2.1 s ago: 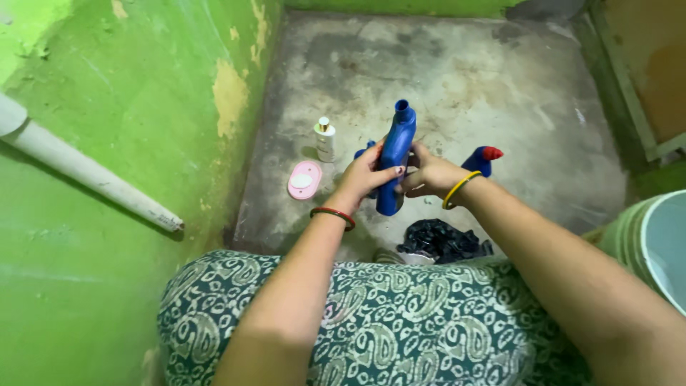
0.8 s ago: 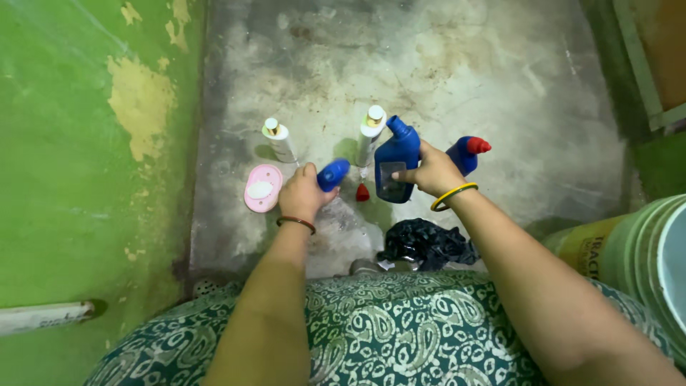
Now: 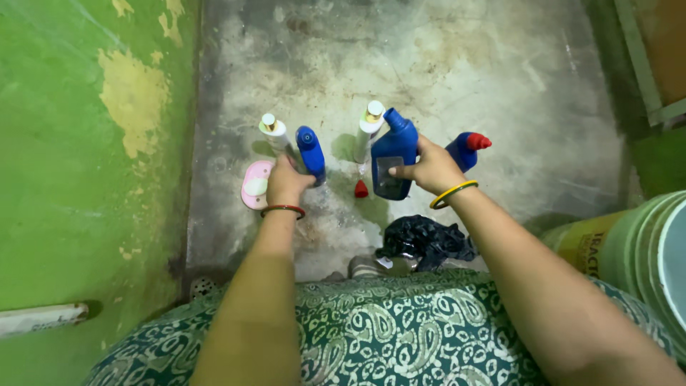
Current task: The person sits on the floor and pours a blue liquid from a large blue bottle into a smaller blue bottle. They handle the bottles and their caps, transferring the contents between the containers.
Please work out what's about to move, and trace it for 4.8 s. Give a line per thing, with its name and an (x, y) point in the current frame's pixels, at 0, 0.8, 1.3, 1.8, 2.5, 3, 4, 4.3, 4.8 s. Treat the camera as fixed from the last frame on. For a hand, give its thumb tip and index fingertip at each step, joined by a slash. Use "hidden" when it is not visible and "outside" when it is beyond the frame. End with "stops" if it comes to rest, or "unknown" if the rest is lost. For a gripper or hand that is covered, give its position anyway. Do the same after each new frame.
smaller dark blue bottle: (393, 159) (404, 146) (398, 138) (398, 145) (396, 150) (393, 153) (386, 153) (398, 139) (424, 111)
large blue labelled cleaner bottle: (311, 158) (313, 155) (313, 155) (313, 155) (313, 150) (317, 165) (321, 168) (330, 144) (379, 205)
crumpled black plastic bag: (424, 241) (435, 246) (418, 245) (406, 237) stops
left hand: (311, 179)/(291, 164) (418, 258)/(420, 250) (430, 219)/(415, 214) (331, 206)/(327, 203) (333, 164)/(295, 130) (327, 184)/(294, 158) (324, 176)/(313, 163) (327, 145)/(321, 126) (364, 161)/(347, 134)
right hand: (392, 173)/(397, 141) (402, 163)/(411, 127) (396, 156)/(406, 119) (396, 163)/(405, 125) (394, 167)/(401, 131) (393, 170)/(397, 126) (386, 170)/(391, 130) (393, 154)/(408, 121) (405, 133)/(426, 110)

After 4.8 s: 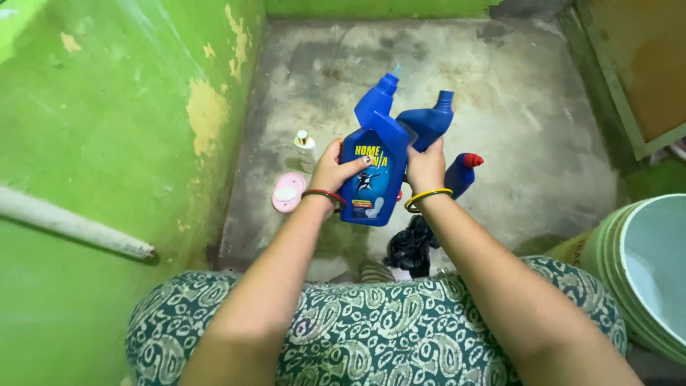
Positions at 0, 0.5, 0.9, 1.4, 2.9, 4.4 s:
smaller dark blue bottle: (421, 127) (422, 134) (419, 144) (395, 155) (338, 201) (347, 181)
large blue labelled cleaner bottle: (373, 163) (378, 173) (377, 191) (363, 209) (193, 138) (176, 71)
left hand: (371, 159)/(360, 142) (406, 157)/(346, 137) (396, 159)/(355, 152) (378, 167)/(357, 155) (286, 131)/(285, 133) (312, 96)/(305, 98)
right hand: (406, 143)/(423, 126) (410, 148)/(424, 134) (398, 157)/(418, 141) (380, 169)/(395, 149) (339, 212)/(338, 174) (348, 193)/(350, 156)

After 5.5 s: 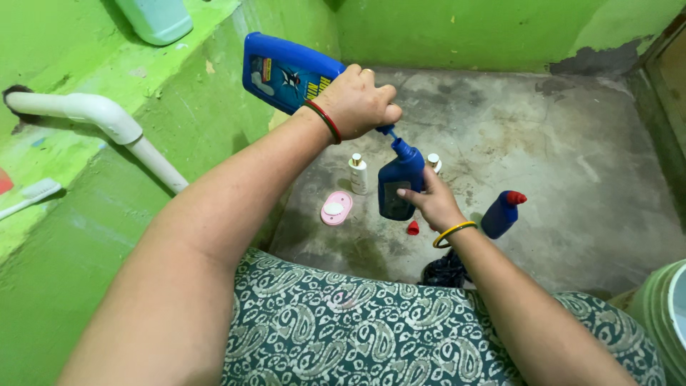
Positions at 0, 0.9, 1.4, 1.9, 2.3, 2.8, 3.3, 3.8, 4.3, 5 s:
smaller dark blue bottle: (400, 184) (406, 179) (404, 180) (404, 177) (404, 175) (403, 176) (404, 175) stops
large blue labelled cleaner bottle: (303, 80) (311, 69) (314, 61) (320, 54) (320, 52) (321, 51) (323, 50) (326, 42) (332, 30) (327, 26)
left hand: (380, 114)/(376, 114) (390, 111)/(384, 110) (396, 106)/(388, 104) (400, 106)/(393, 104) (402, 104)/(396, 103) (402, 103)/(396, 102) (403, 104)/(398, 103) (406, 104)/(399, 102) (410, 103)/(403, 100) (408, 96)/(401, 96)
right hand: (400, 193)/(406, 164) (405, 188)/(410, 163) (404, 188)/(409, 163) (404, 186)/(409, 160) (404, 185)/(409, 160) (403, 186)/(408, 161) (404, 184)/(409, 158) stops

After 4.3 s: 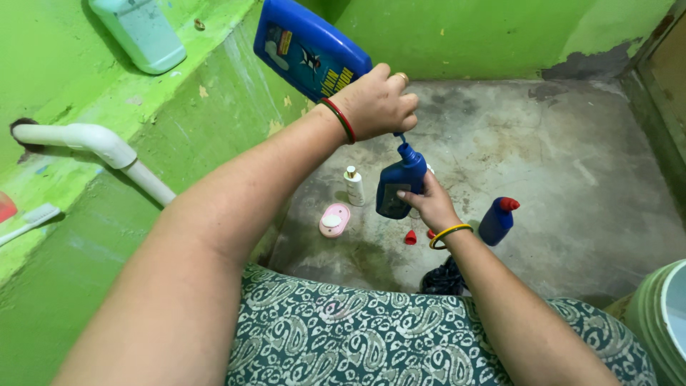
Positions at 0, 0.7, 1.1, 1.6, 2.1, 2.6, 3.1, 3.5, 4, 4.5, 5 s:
smaller dark blue bottle: (400, 184) (399, 183) (399, 182) (401, 174) (409, 184) (412, 203) (414, 205) (414, 201) (421, 195) (394, 183) (380, 191)
large blue labelled cleaner bottle: (316, 58) (312, 54) (312, 56) (313, 101) (366, 201) (379, 225) (392, 238) stops
left hand: (399, 119)/(392, 117) (397, 113)/(390, 113) (397, 114)/(392, 114) (400, 118)/(399, 118) (371, 157)/(367, 141) (372, 196)/(366, 189) (389, 214)/(384, 206) (388, 234)/(379, 214) (390, 217)/(391, 189) (410, 220)/(406, 201) (397, 217)/(365, 175)
right hand: (400, 194)/(406, 166) (399, 194)/(405, 166) (399, 193)/(405, 164) (402, 187)/(408, 159) (409, 192)/(415, 170) (411, 210)/(419, 194) (413, 212)/(420, 192) (414, 208)/(421, 186) (425, 201)/(424, 181) (402, 194)/(409, 172) (379, 212)/(382, 190)

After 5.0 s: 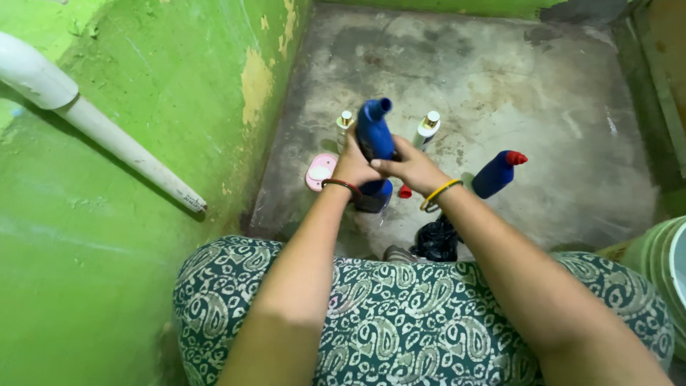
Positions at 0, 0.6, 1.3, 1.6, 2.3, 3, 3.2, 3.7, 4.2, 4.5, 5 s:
smaller dark blue bottle: (374, 139) (308, 140) (317, 147) (318, 149) (328, 155) (329, 155) (329, 154) (329, 145) (352, 140) (397, 147) (417, 162)
large blue labelled cleaner bottle: (374, 195) (374, 195) (385, 176) (385, 179) (382, 190) (376, 188) (377, 187) (388, 133) (441, 119) (537, 163) (539, 224)
left hand: (391, 170)/(355, 118) (332, 152)/(283, 134) (339, 160)/(295, 136) (339, 163)/(297, 137) (344, 172)/(308, 139) (345, 171)/(309, 138) (346, 171)/(310, 138) (346, 165)/(309, 130) (368, 167)/(331, 113) (408, 178)/(380, 117) (426, 192)/(402, 132)
right hand: (375, 165)/(376, 138) (380, 205)/(383, 168) (377, 182)/(402, 169) (372, 179)/(399, 165) (385, 201)/(385, 172) (374, 196)/(379, 174) (375, 191)/(382, 173) (386, 136)/(396, 119) (436, 118)/(449, 83) (533, 154)/(539, 121) (527, 203)/(514, 176)

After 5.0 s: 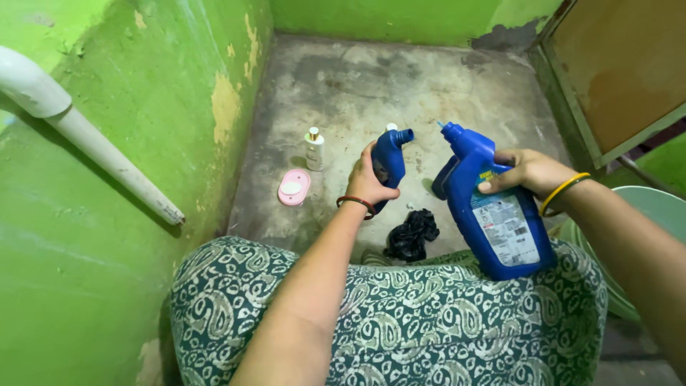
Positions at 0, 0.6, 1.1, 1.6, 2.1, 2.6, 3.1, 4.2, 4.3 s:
smaller dark blue bottle: (388, 166) (361, 163) (335, 155) (333, 161) (337, 163) stops
large blue labelled cleaner bottle: (496, 209) (444, 209) (410, 195) (400, 188) (397, 183) (397, 186) (400, 181) stops
left hand: (398, 193)/(373, 140) (372, 190)/(343, 140) (351, 177)/(318, 134) (347, 184)/(317, 145) (354, 180)/(323, 150) stops
right hand: (485, 190)/(471, 170) (431, 184)/(419, 178) (395, 170)/(384, 168) (385, 163)/(377, 170) (383, 159)/(375, 168) (381, 159)/(375, 170) (384, 153)/(372, 166) (387, 151)/(380, 165) (387, 152)/(380, 165)

